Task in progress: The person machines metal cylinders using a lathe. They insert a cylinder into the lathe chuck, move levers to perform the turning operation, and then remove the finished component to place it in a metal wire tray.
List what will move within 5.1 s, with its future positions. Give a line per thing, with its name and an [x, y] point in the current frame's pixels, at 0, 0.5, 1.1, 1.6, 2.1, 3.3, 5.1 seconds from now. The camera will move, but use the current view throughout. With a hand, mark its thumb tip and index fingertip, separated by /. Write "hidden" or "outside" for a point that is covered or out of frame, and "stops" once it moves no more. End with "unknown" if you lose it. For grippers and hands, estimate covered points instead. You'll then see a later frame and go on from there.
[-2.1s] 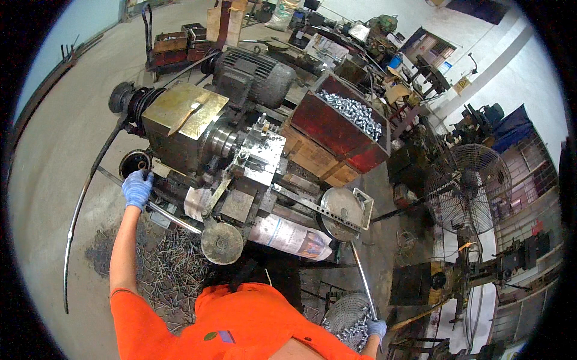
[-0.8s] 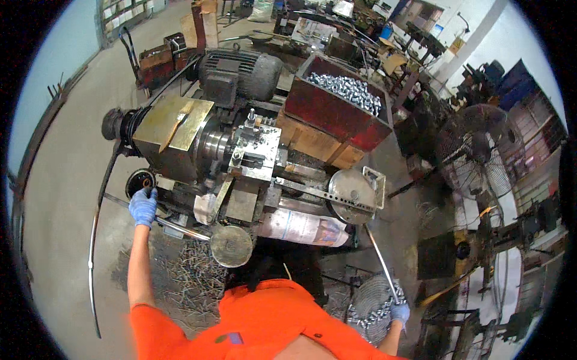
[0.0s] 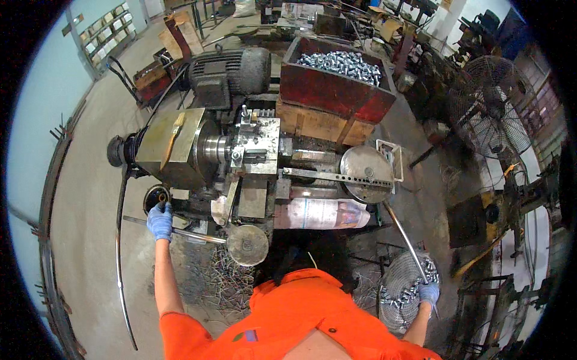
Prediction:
straight steel feed lever on large disc: [407, 241] [406, 242] [403, 236] [423, 187] [429, 191] stops
left hand: [168, 204]/[162, 204] [167, 204]/[163, 205] [166, 206]/[162, 207] [171, 204]/[168, 207] [185, 233]/[181, 233] [114, 244]/[111, 245] [151, 221]/[146, 222]
right hand: [422, 284]/[429, 285] [419, 286]/[427, 287] [408, 252]/[418, 248] [428, 189]/[439, 180] [396, 234]/[409, 230] [218, 165]/[232, 154] [406, 297]/[407, 303]

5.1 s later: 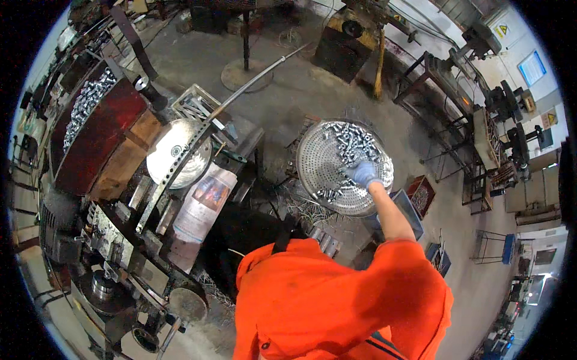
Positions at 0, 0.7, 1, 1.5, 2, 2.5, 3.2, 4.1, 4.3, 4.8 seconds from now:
small metal cylinder: hidden [314, 180] [187, 231] [148, 296] [139, 306] [133, 308] [107, 276] hidden hidden [103, 287]
left hand: [162, 352]/[163, 354] outside [150, 297]/[141, 287] [152, 292]/[137, 273] [139, 301]/[129, 281] [133, 309]/[123, 289] outside outside outside [113, 327]/[99, 329]
right hand: [342, 167]/[351, 167] [309, 182]/[312, 174] [211, 250]/[198, 235] [181, 306]/[161, 295] [169, 313]/[151, 310] [155, 312]/[147, 307] [116, 285]/[112, 263] [116, 288]/[115, 266] [115, 293]/[116, 274] [188, 241]/[188, 229]

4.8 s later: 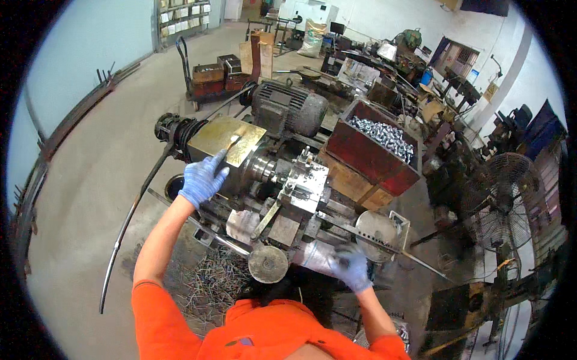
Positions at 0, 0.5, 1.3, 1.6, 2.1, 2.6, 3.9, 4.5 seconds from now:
straight steel feed lever on large disc: [426, 265] [426, 265] [426, 265] [426, 265] [426, 265] [426, 265] [419, 265] [402, 296]
wooden-handled brush: [227, 147] [196, 138] [229, 139] [268, 177] [244, 162] [229, 149] stops
left hand: [227, 171]/[223, 151] [194, 148]/[192, 139] [229, 142]/[229, 135] [269, 183]/[272, 174] [237, 172]/[241, 161] [201, 163]/[195, 144] [160, 202]/[158, 198] [194, 199]/[187, 198]
right hand: [330, 260]/[337, 259] [348, 274]/[351, 275] [349, 279]/[354, 280] [351, 281]/[355, 282] [355, 282]/[358, 282] [360, 279]/[364, 279] [419, 268]/[427, 266] [412, 334]/[417, 338]

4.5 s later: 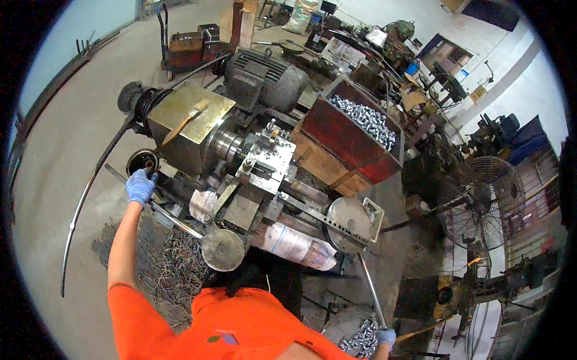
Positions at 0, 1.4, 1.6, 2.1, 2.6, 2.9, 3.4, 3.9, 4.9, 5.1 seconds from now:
straight steel feed lever on large disc: [371, 288] [373, 295] [373, 295] [372, 297] [372, 298] [371, 298] [371, 300] [369, 301] [365, 297] [367, 293]
right hand: [381, 328]/[385, 332] [379, 338]/[382, 342] [379, 338]/[382, 343] [376, 341]/[380, 345] [377, 343]/[381, 346] [375, 343]/[380, 347] [374, 343]/[380, 347] [372, 346]/[379, 346] [366, 339]/[373, 343] [361, 317]/[370, 317]

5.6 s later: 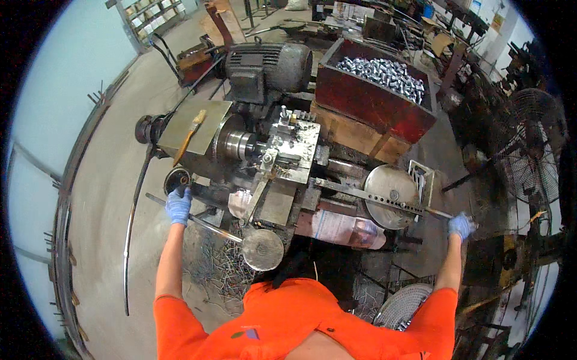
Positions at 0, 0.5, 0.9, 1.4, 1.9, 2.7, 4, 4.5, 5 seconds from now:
long curved clamp lever: [133, 207] [133, 207] [133, 207] [133, 207] [133, 207] [133, 207] [127, 217] [146, 222] [145, 225]
straight steel feed lever on large disc: [446, 216] [450, 203] stops
steel cross-slide lever with round hub: [205, 224] [192, 226] stops
small metal cylinder: [256, 149] [256, 149] [256, 149] [256, 149] [256, 149] [256, 149] [256, 149] [251, 148] [270, 123]
left hand: [188, 189]/[186, 189] [173, 220]/[173, 220] [214, 218]/[208, 218] [197, 232]/[192, 229] [238, 182]/[240, 176] [264, 164]/[262, 163] [129, 211]/[127, 207] [150, 248]/[146, 254] [155, 248]/[145, 245]
right hand: [454, 217]/[463, 214] [413, 255]/[425, 255] [397, 256]/[405, 257] [279, 207]/[287, 181] [333, 228]/[346, 211] [361, 272]/[370, 268] [265, 170]/[275, 155] [241, 165]/[256, 152] [262, 127]/[276, 127]

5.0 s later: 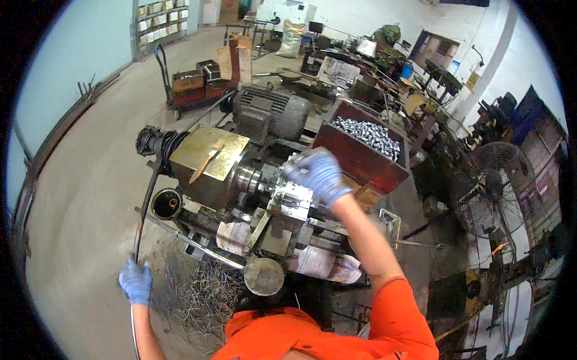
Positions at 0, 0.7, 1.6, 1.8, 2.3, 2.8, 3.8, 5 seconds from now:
wooden-handled brush: [207, 160] [226, 173] [215, 159] [209, 151] hidden hidden hidden hidden
small metal cylinder: [290, 166] [344, 263] [361, 282] [368, 293] hidden hidden hidden hidden
small metal cylinder: hidden hidden hidden hidden hidden [353, 340] [286, 250] hidden
left hand: [143, 265]/[132, 259] [225, 184]/[224, 172] [213, 175]/[210, 164] [189, 169]/[181, 156] [215, 230]/[210, 227] [215, 230]/[209, 226] [273, 242]/[287, 247] [268, 255]/[267, 260]
right hand: [288, 167]/[294, 169] [335, 262]/[337, 254] [353, 279]/[355, 276] [362, 289]/[364, 290] [369, 342]/[370, 346] [350, 339]/[355, 345] [292, 277]/[295, 272] [228, 329]/[237, 306]

